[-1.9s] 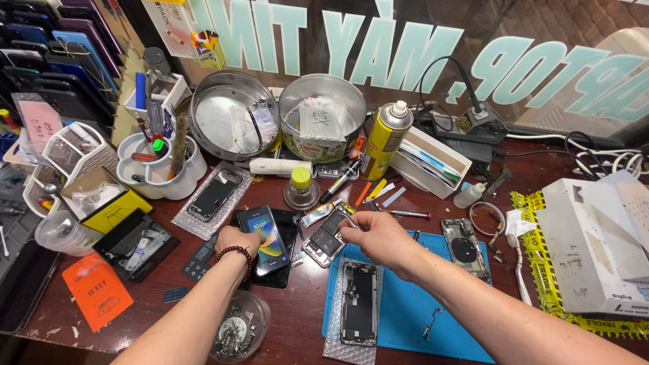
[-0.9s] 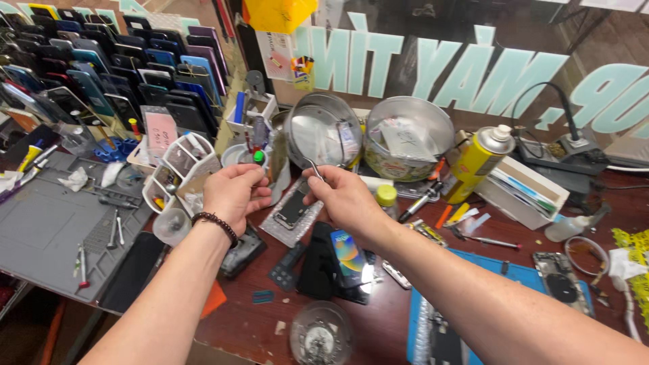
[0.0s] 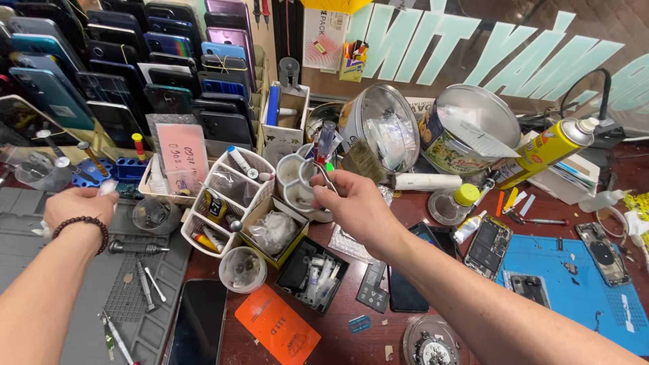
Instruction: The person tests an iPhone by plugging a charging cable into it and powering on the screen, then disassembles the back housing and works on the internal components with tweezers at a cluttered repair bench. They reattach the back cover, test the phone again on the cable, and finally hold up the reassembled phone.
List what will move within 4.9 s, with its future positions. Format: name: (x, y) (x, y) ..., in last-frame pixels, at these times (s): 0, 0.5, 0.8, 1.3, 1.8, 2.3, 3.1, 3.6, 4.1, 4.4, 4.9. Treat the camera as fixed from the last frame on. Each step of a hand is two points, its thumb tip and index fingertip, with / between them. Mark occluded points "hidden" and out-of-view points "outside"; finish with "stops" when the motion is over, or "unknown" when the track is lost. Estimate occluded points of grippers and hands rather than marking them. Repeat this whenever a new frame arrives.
metal tweezers: (324, 177) (348, 164) (389, 192) (425, 185) (426, 174) (409, 171) (445, 145) (432, 173) (454, 195) (462, 200) (517, 194)
white cotton wad: (107, 188) (317, 190) (368, 212) (340, 214) (315, 216) hidden hidden hidden hidden hidden hidden
small white cotton tuft: hidden hidden hidden hidden (393, 205) (379, 206) (404, 174) (389, 202) (422, 221) (437, 222) (492, 218)
left hand: (122, 186)/(99, 187) (318, 200)/(310, 193) (379, 230)/(373, 208) (398, 245)/(389, 242) (328, 213)/(319, 198) (376, 228)/(367, 189) (347, 229)/(343, 226) (293, 234)/(299, 208) (413, 213)/(418, 215) (431, 221)/(432, 224) (485, 218)/(484, 223)
right hand: (317, 190)/(309, 187) (335, 183)/(331, 175) (386, 215)/(384, 207) (414, 197)/(418, 195) (400, 192)/(402, 186) (386, 189)/(384, 174) (418, 161)/(420, 144) (406, 188)/(403, 170) (428, 208)/(429, 184) (450, 217)/(449, 195) (501, 211)/(500, 194)

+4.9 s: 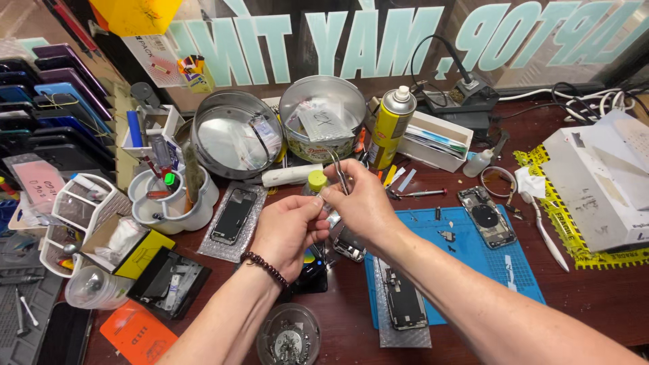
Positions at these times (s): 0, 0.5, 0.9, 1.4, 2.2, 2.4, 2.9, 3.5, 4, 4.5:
metal tweezers: (340, 173) (354, 165) (344, 165) (360, 135) (337, 157) (345, 162) (361, 169) (354, 180) (358, 174) (358, 161)
yellow bottle cap: (317, 179) (317, 179) (317, 179) (317, 179) (317, 179) (317, 179) (317, 183) (322, 182) (283, 196) hidden
small white cotton tuft: (322, 201) (341, 190) (331, 186) (332, 184) (333, 181) (333, 180) (341, 179) (338, 182) (336, 184) (331, 176)
left hand: (318, 201)/(319, 206) (337, 193)/(331, 195) (327, 187)/(325, 191) (276, 156)/(280, 163) (279, 197)/(278, 193) (271, 201)/(274, 190) (319, 200)/(312, 163) (325, 195)/(312, 182) (296, 202)/(287, 180) (301, 189)/(300, 189)
right hand: (323, 193)/(326, 176) (343, 188)/(339, 164) (334, 187)/(334, 166) (347, 158)/(346, 148) (329, 173)/(327, 172) (337, 180)/(334, 179) (346, 179)/(345, 180) (337, 189)/(335, 189) (343, 188)/(343, 185) (336, 177)/(341, 172)

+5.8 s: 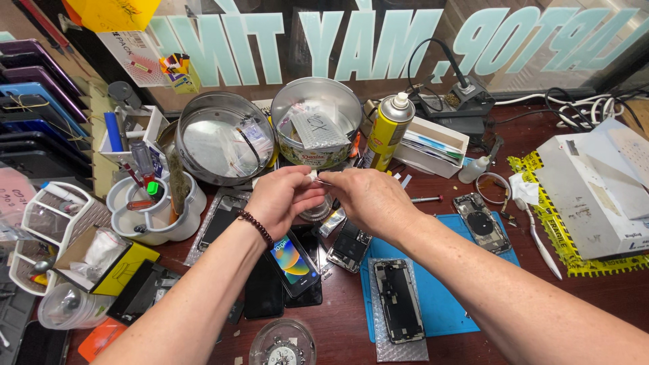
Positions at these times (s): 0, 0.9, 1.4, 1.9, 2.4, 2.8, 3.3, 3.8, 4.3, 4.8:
metal tweezers: (324, 182) (323, 182) (308, 234) (313, 238) (333, 123) (303, 148) (292, 150) (297, 156) (296, 156) (302, 153)
black iPhone with colorful lock screen: (292, 264) (292, 264) (288, 258) (285, 255) (254, 158) (256, 130) (257, 133) (262, 136) stops
small white cotton tuft: (312, 175) (312, 186) (315, 171) (320, 152) (326, 123) (282, 136) (275, 141) (286, 148) (287, 147) hidden
left hand: (306, 177)/(311, 168) (280, 252)/(275, 257) (276, 257)/(274, 262) (284, 249)/(282, 248) (248, 140)/(273, 128) (222, 106)/(259, 105) (225, 108)/(268, 105) (241, 103)/(267, 110) (246, 106)/(263, 112) (247, 106)/(265, 113)
right hand: (332, 191)/(325, 178) (328, 191)/(327, 185) (305, 235)/(302, 235) (305, 230)/(300, 229) (335, 131)/(328, 129) (313, 156)/(310, 145) (304, 166)/(303, 153) (305, 170)/(308, 163) (308, 169)/(309, 164) (309, 164)/(308, 158)

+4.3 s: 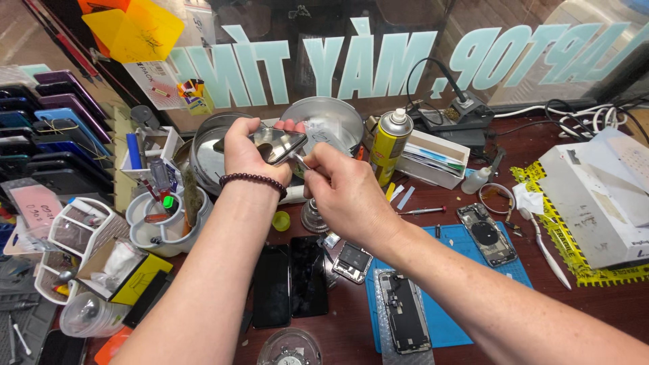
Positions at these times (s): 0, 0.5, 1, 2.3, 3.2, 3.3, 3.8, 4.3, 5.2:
metal tweezers: (300, 161) (306, 159) (304, 152) (334, 164) (304, 159) (303, 159) (304, 163) (307, 162) (302, 165)
small white cotton tuft: (292, 153) hidden hidden (323, 146) (292, 154) (291, 154) (292, 159) hidden hidden
left hand: (256, 120)/(271, 125) (257, 120)/(273, 126) (253, 113)/(266, 121) (247, 120)/(276, 125) (256, 127)/(287, 131) (255, 127)/(285, 131) (255, 127)/(281, 133) (261, 123)/(277, 133) (253, 130)/(265, 140)
right hand: (311, 173)/(312, 168) (312, 169)/(312, 163) (309, 163)/(307, 156) (341, 163)/(327, 167) (314, 172)/(308, 164) (314, 173)/(308, 166) (316, 175)/(315, 165) (317, 172)/(320, 166) (307, 178)/(309, 171)

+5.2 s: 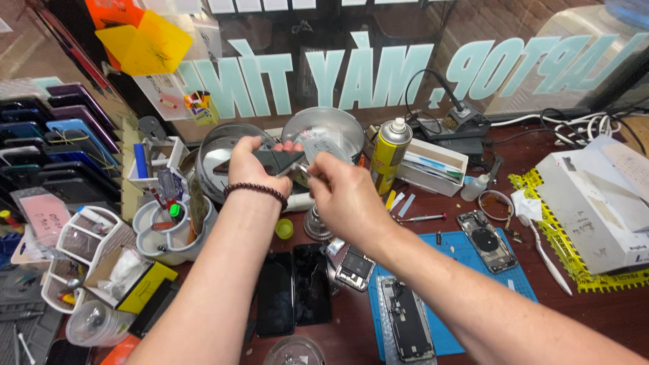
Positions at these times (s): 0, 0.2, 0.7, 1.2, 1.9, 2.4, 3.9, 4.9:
metal tweezers: (304, 170) (301, 179) (304, 172) (301, 188) (324, 183) (350, 179) (332, 184) (328, 199)
black iPhone with colorful lock screen: (274, 160) (273, 165) (272, 166) (273, 173) (265, 170) (287, 183) (288, 193) (252, 217)
left hand: (256, 139)/(268, 148) (257, 141)/(275, 150) (257, 140)/(271, 150) (256, 146)/(276, 155) (248, 140)/(264, 152) (273, 150)/(304, 155) (278, 158)/(312, 166) (232, 187)/(260, 193)
right hand: (309, 183)/(311, 176) (308, 186)/(309, 183) (313, 187)/(314, 182) (309, 197)/(309, 195) (334, 193)/(324, 192) (362, 179)/(347, 183) (340, 194)/(339, 185) (329, 208)/(329, 203)

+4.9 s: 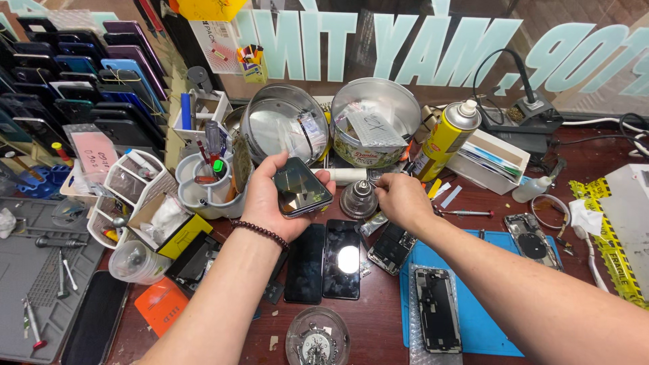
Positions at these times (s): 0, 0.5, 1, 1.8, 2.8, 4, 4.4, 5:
metal tweezers: (374, 179) (377, 168) (355, 170) (366, 167) (355, 167) (158, 196) outside outside
black iPhone with colorful lock screen: (298, 187) (300, 174) (324, 158) (320, 148) (320, 148) (132, 184) outside outside
left hand: (283, 153)/(309, 163) (281, 147)/(309, 150) (301, 134)/(336, 139) (302, 118)/(317, 130) (302, 114)/(319, 129) (80, 154)/(123, 158) outside outside
right hand: (375, 189)/(374, 184) (377, 176)/(376, 172) (365, 186)/(366, 174) (368, 177)/(372, 174) (365, 180)/(366, 178) (178, 205)/(178, 198) outside outside

